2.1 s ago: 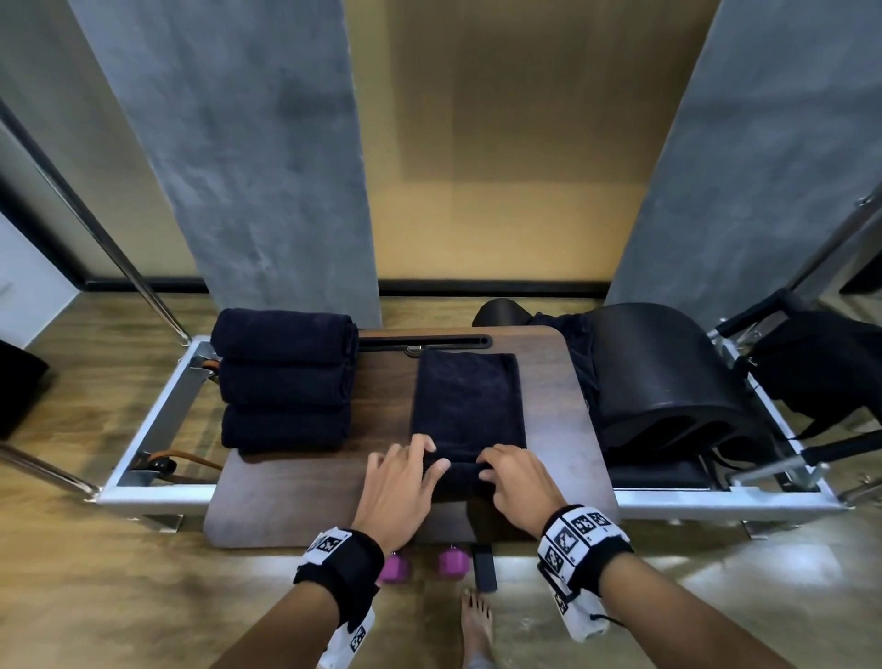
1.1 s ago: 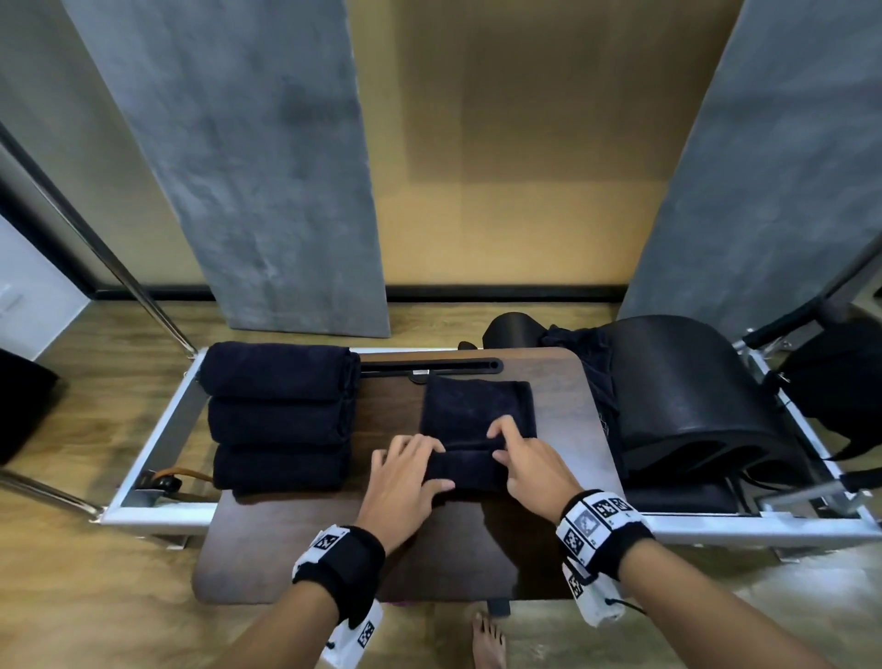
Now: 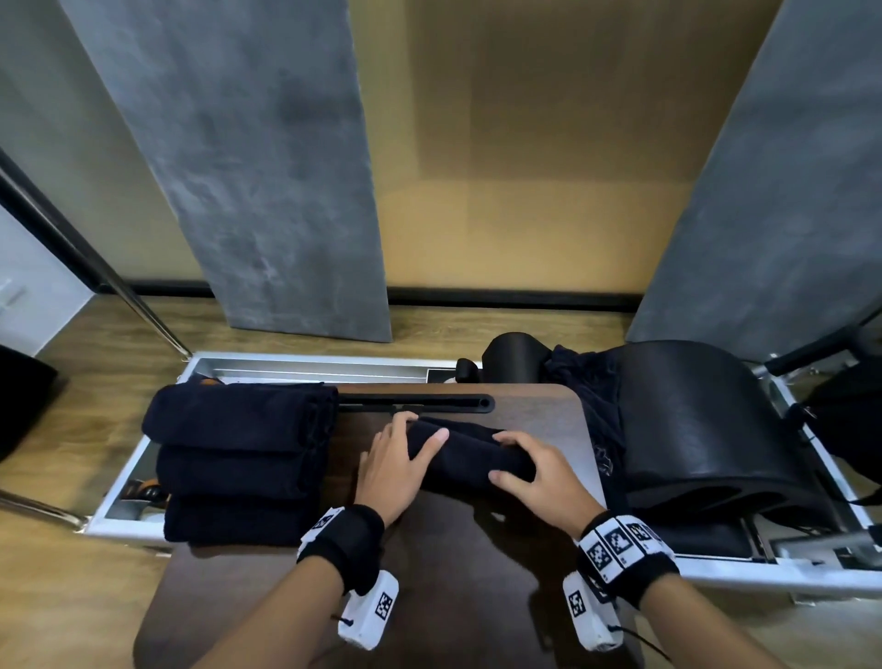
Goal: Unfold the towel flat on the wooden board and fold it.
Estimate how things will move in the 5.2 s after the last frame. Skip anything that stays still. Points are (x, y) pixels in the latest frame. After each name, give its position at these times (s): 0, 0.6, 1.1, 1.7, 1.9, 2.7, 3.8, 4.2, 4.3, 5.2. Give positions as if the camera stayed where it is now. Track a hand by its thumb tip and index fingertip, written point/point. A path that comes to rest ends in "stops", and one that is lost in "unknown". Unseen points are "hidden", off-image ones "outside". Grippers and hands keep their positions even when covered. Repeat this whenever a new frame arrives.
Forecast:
dark navy towel: (469, 457) (471, 449) (483, 496) (318, 592) (259, 582) (238, 571) (243, 568) (240, 568) (240, 568) (229, 569)
left hand: (439, 430)/(421, 423) (435, 411)/(421, 427) (438, 444)/(424, 460) (248, 562)/(244, 572) (191, 551)/(195, 559) (176, 606)/(162, 571) (169, 606)/(158, 583) (169, 615)/(158, 580) (172, 623)/(150, 565) (309, 647)/(311, 616)
right hand: (491, 470)/(493, 442) (502, 430)/(520, 453) (514, 465)/(519, 476) (349, 564)/(371, 555) (277, 577)/(314, 547) (243, 592)/(305, 545) (272, 610)/(300, 560) (264, 617)/(307, 558) (269, 623)/(310, 554) (385, 622)/(384, 574)

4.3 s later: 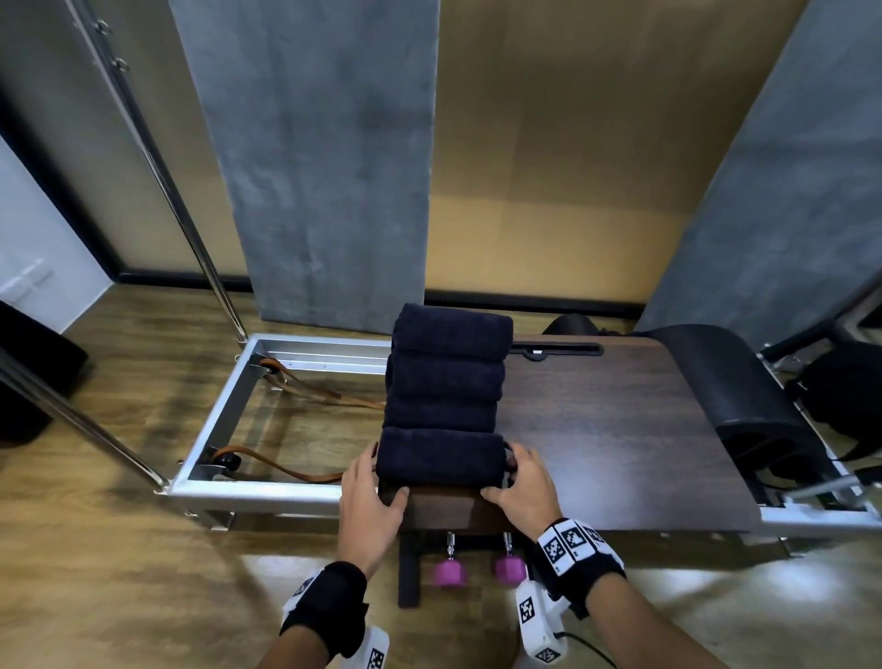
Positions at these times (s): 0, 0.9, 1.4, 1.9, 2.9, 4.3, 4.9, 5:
dark navy towel with logo: (673, 353) (673, 353) (673, 353) (673, 353) (724, 332) outside outside (876, 607)
left hand: (408, 490)/(383, 448) (580, 461)/(580, 440) (712, 385)/(701, 379) (701, 353)/(703, 347) (704, 338)/(710, 335) outside outside/(878, 461) (827, 451)/(806, 471)
right hand: (483, 490)/(501, 444) (590, 473)/(580, 444) (733, 394)/(723, 384) (709, 385)/(697, 387) (728, 306)/(727, 305) outside outside (878, 559)/outside

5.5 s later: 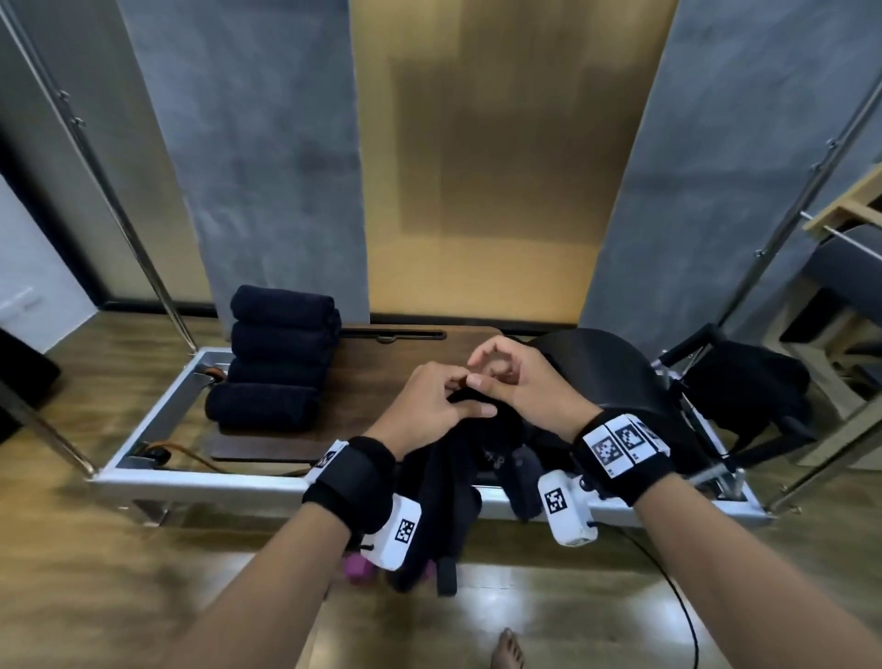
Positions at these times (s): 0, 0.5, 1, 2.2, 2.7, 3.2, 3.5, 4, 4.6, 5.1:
dark navy towel with logo: (452, 476) (470, 490) (436, 467) (430, 416) (431, 411) (431, 418) (431, 418) (433, 424) (432, 412) (432, 421)
left hand: (492, 410)/(493, 398) (482, 417)/(485, 392) (388, 351)/(384, 352) (351, 316)/(354, 316) (364, 319)/(369, 319) (378, 346)/(374, 337) (377, 400)/(376, 396) (356, 446)/(354, 448) (402, 335)/(402, 337) (384, 410)/(372, 410)
right hand: (469, 386)/(477, 376) (479, 406)/(485, 398) (518, 456)/(537, 452) (508, 334)/(504, 331) (490, 326)/(487, 324) (488, 346)/(486, 337) (487, 397)/(481, 392) (504, 458)/(508, 453) (451, 340)/(452, 338) (469, 420)/(480, 415)

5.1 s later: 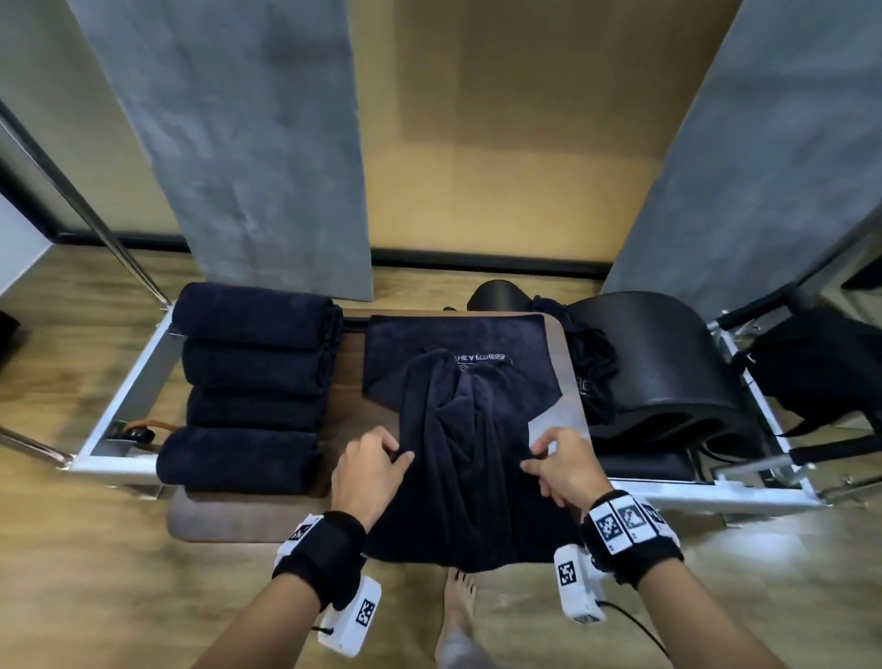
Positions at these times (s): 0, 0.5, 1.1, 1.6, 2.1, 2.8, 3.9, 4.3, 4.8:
dark navy towel with logo: (466, 439) (463, 408) (455, 413) (470, 409) (467, 379) (465, 390) (468, 339) (480, 351) (483, 399)
left hand: (410, 454)/(395, 455) (396, 433)/(384, 416) (380, 497)/(382, 498) (395, 419)/(391, 407) (376, 314)/(385, 312) (383, 325)/(380, 318) (303, 246)/(300, 254) (287, 237)/(286, 242) (284, 250)/(282, 264)
right hand: (525, 464)/(540, 456) (540, 437)/(546, 417) (539, 499)/(535, 506) (588, 413)/(575, 397) (558, 307)/(552, 299) (531, 325)/(535, 323) (665, 246)/(666, 247) (685, 230)/(678, 225) (704, 245)/(698, 262)

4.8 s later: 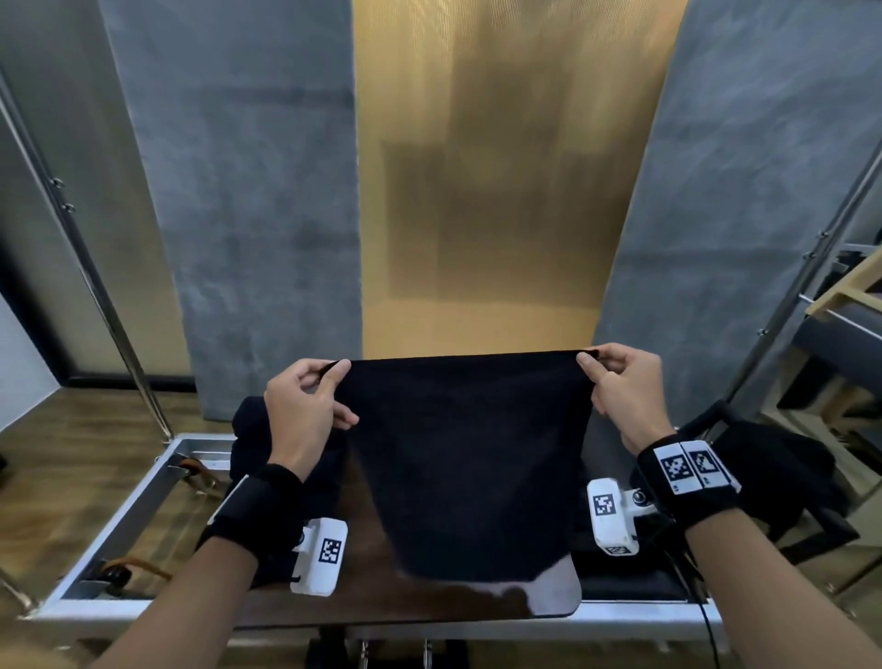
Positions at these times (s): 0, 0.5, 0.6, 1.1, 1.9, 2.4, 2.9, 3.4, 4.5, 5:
dark navy towel with logo: (466, 462) (462, 438) (465, 423) (464, 449) (448, 467) (450, 516) (447, 520) (444, 522) (444, 516) (449, 510)
left hand: (344, 363)/(340, 371) (343, 369)/(346, 370) (339, 373)/(346, 372) (347, 358)/(345, 369) (354, 480)/(356, 508) (410, 495)/(396, 510) (440, 494)/(419, 442) (438, 500)/(418, 444) (393, 626)/(402, 566) (387, 534)/(388, 534)
right hand: (584, 355)/(582, 365) (586, 361)/(583, 362) (585, 366)/(580, 362) (580, 354)/(577, 358) (547, 491)/(541, 499) (542, 494)/(540, 502) (492, 439)/(496, 439) (505, 433)/(512, 440) (501, 630)/(489, 565) (520, 551)/(516, 545)

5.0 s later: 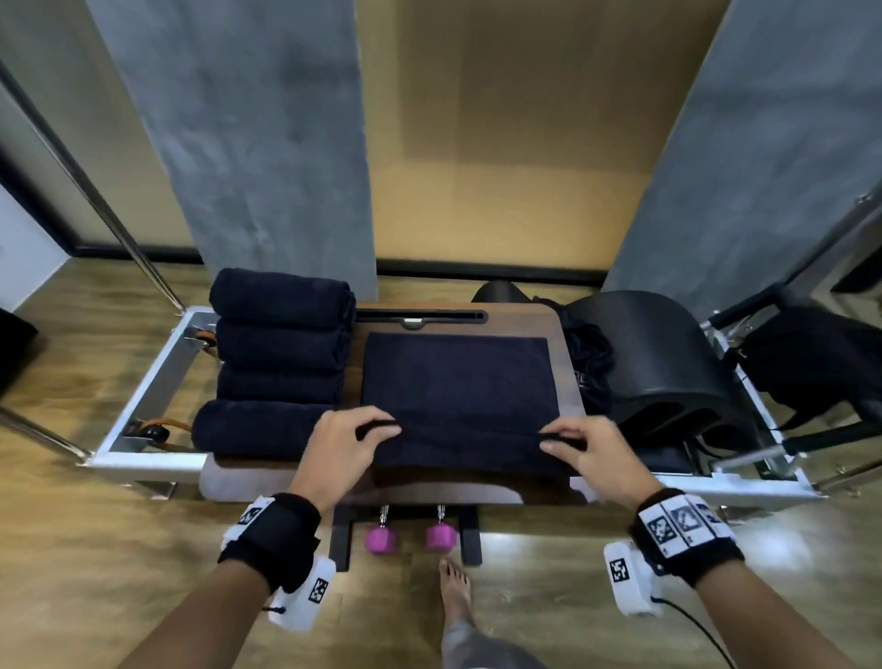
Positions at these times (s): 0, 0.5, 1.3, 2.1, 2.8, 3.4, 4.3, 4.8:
dark navy towel with logo: (464, 403) (466, 378) (463, 380) (465, 415) (467, 412) (465, 409) (466, 392) (467, 384)
left hand: (394, 426)/(396, 426) (391, 334)/(396, 328) (484, 396)/(478, 398) (447, 516)/(442, 482) (416, 477)/(424, 479) (429, 465)/(415, 474) (442, 437)/(447, 440) (458, 445)/(449, 420)
right hand: (542, 446)/(538, 441) (534, 338)/(534, 331) (534, 370)/(525, 369) (488, 528)/(484, 487) (506, 483)/(500, 473) (488, 482)/(481, 472) (478, 457)/(483, 442) (495, 427)/(481, 416)

